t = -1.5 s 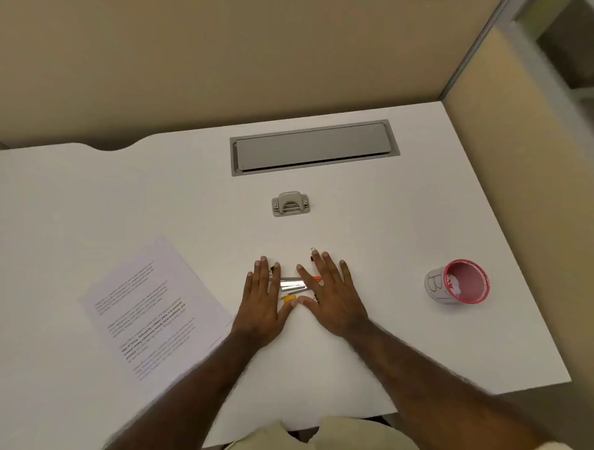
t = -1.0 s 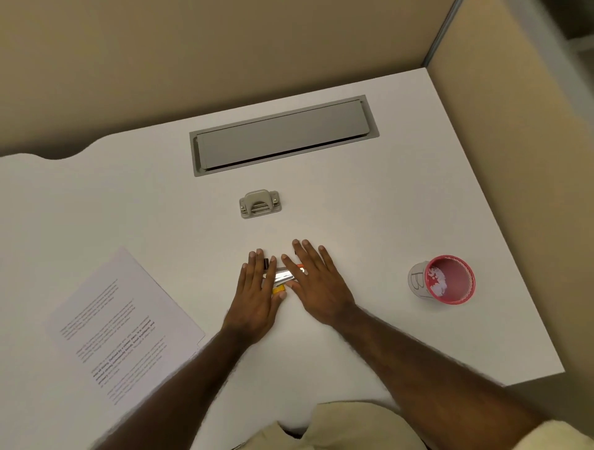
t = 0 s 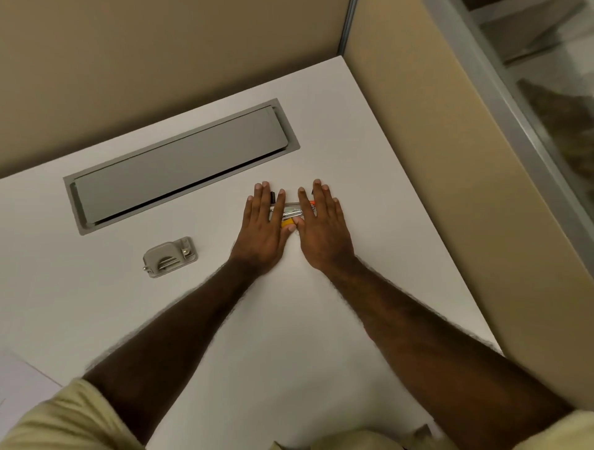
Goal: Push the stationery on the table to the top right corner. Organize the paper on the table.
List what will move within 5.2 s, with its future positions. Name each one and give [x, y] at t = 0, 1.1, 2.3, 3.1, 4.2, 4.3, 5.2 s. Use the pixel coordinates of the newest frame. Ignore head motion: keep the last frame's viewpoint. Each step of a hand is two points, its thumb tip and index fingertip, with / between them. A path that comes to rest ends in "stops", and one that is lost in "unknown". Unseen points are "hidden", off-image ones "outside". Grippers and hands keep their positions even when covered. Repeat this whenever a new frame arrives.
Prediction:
bunch of stationery (stapler, pens, binder clips): [291, 212] [310, 190] [323, 169] [346, 147] stops
stack of printed paper: [20, 390] [20, 390] [20, 390] [20, 390] [62, 422] stops
left hand: [292, 222]/[279, 190] [312, 235]/[295, 184] [297, 227]/[277, 183] [80, 417]/[47, 382] outside outside outside
right hand: [293, 222]/[304, 187] [310, 232]/[331, 171] [310, 210]/[318, 172] [116, 413]/[114, 368] outside/[81, 407] outside/[84, 407] outside/[59, 440]

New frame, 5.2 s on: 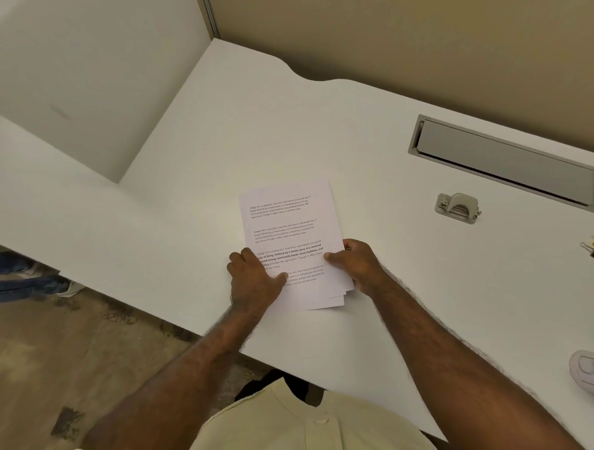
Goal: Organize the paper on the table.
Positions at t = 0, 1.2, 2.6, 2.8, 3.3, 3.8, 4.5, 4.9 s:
stack of printed paper: [292, 245] [362, 261] [384, 281] [386, 282] [399, 280] [395, 298] [390, 297] [389, 298]
left hand: [286, 275]/[251, 260] [336, 274]/[331, 267] [368, 263]/[367, 252] [366, 266]/[364, 256] [380, 285]/[381, 274] [359, 242]/[367, 268] [375, 284]/[380, 280] [380, 279]/[379, 276]
right hand: [326, 258]/[330, 252] [373, 304]/[376, 294] [455, 297]/[449, 293] [465, 292]/[455, 296] [429, 313]/[427, 302] [436, 330]/[433, 317] [436, 316]/[437, 311] [437, 313]/[445, 304]

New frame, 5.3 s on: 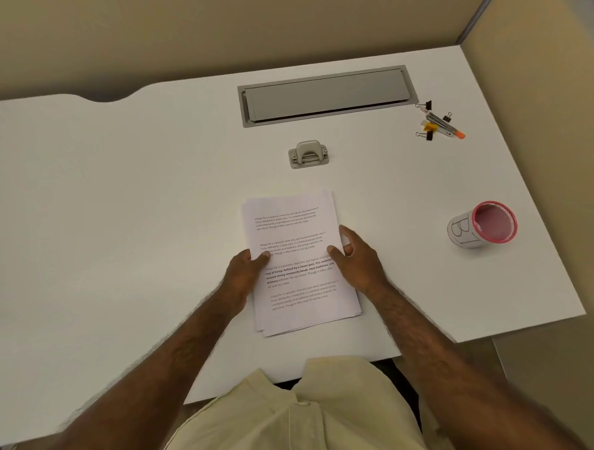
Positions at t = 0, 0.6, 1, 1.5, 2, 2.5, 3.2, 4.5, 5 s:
stack of printed paper: [299, 262] [302, 256] [307, 255] [306, 256] [315, 262] [325, 256] [317, 245] [336, 260] [332, 258]
left hand: [268, 253]/[269, 252] [265, 274]/[267, 280] [255, 274]/[260, 271] [277, 281]/[273, 270] [274, 282]/[270, 269] [283, 269]/[280, 259] [289, 268]/[281, 255] [309, 254]/[307, 246] [306, 252]/[304, 246]
right hand: [329, 247]/[342, 226] [334, 258]/[335, 253] [331, 273]/[331, 263] [321, 281]/[323, 269] [382, 218]/[370, 231] [362, 216]/[381, 230] [404, 213]/[373, 233] [366, 235]/[363, 230] [361, 237]/[366, 216]

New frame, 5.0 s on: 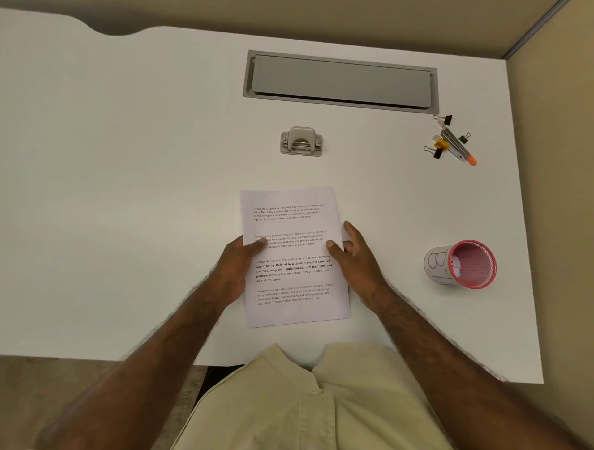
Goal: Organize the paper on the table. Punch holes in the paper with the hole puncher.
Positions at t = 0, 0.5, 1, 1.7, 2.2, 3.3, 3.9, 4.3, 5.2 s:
stack of printed paper: [293, 256] [294, 253] [297, 246] [294, 248] [290, 256] [299, 212] [295, 194] [293, 189] [294, 186]
left hand: [267, 243]/[269, 237] [267, 239]/[269, 232] [259, 265]/[263, 259] [256, 265]/[261, 259] [248, 261]/[253, 258] [221, 148]/[230, 151] [264, 124]/[269, 134] [257, 127]/[267, 132] [281, 117]/[279, 128]
right hand: [328, 243]/[342, 222] [339, 262]/[337, 242] [335, 261]/[337, 248] [340, 258]/[337, 260] [333, 258]/[327, 256] [313, 254]/[312, 249] [299, 232]/[299, 228] [295, 227]/[297, 225] [294, 223]/[295, 222]

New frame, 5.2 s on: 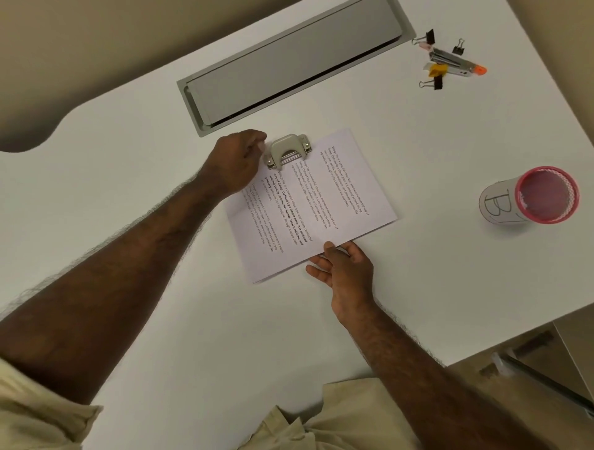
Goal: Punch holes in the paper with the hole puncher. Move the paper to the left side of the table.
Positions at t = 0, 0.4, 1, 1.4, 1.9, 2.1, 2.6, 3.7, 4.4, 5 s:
stack of printed paper: [306, 205] [304, 204] [307, 206] [306, 205] [308, 205] [308, 207] [306, 206] [312, 221] [337, 243] [359, 217]
grey metal hole puncher: [287, 151] [287, 151] [296, 150] [298, 150] [297, 142] [296, 141] [295, 140] [296, 148] [301, 163] [301, 163]
left hand: [256, 144]/[258, 155] [286, 116]/[281, 123] [307, 97]/[293, 91] [320, 105]/[309, 89] [308, 169]/[291, 130] [311, 173]/[289, 134] [308, 157]/[287, 132] [283, 160]/[273, 134] [285, 201]/[285, 208] [283, 214]/[284, 214]
right hand: [327, 245]/[327, 242] [327, 244]/[324, 244] [326, 245]/[324, 240] [325, 244]/[322, 244] [325, 243]/[322, 244] [324, 243]/[323, 244] [324, 244]/[323, 243] [332, 260]/[331, 257] [376, 276]/[369, 269] [420, 235]/[414, 235]

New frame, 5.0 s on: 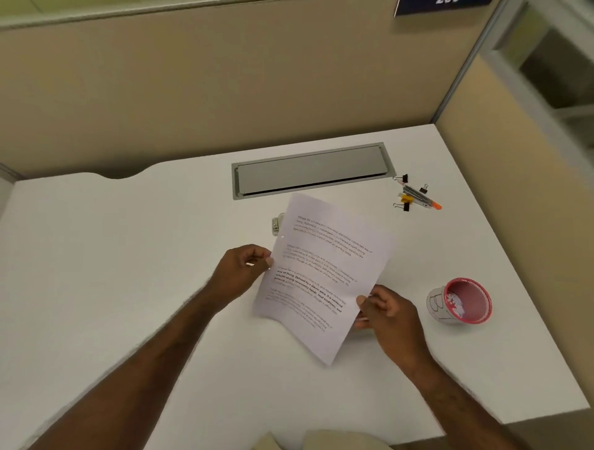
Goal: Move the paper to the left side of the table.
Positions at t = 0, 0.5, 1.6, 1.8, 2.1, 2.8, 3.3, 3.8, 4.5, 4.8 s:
stack of printed paper: [321, 274] [303, 276] [314, 282] [304, 291] [314, 276] [305, 268] [306, 253] [308, 258] [304, 247] [309, 245]
left hand: [270, 258]/[270, 259] [266, 285]/[264, 284] [262, 306]/[261, 303] [262, 307]/[260, 304] [264, 301]/[262, 297] [263, 290]/[262, 286] [262, 273]/[261, 270] [270, 277]/[269, 272] [274, 264]/[272, 260] [271, 263]/[269, 259]
right hand: [362, 299]/[357, 297] [358, 302]/[361, 293] [375, 290]/[367, 276] [366, 293]/[362, 280] [366, 285]/[364, 271] [353, 277]/[348, 266] [354, 262]/[353, 249] [358, 275]/[351, 260] [362, 275]/[355, 258] [362, 272]/[362, 260]

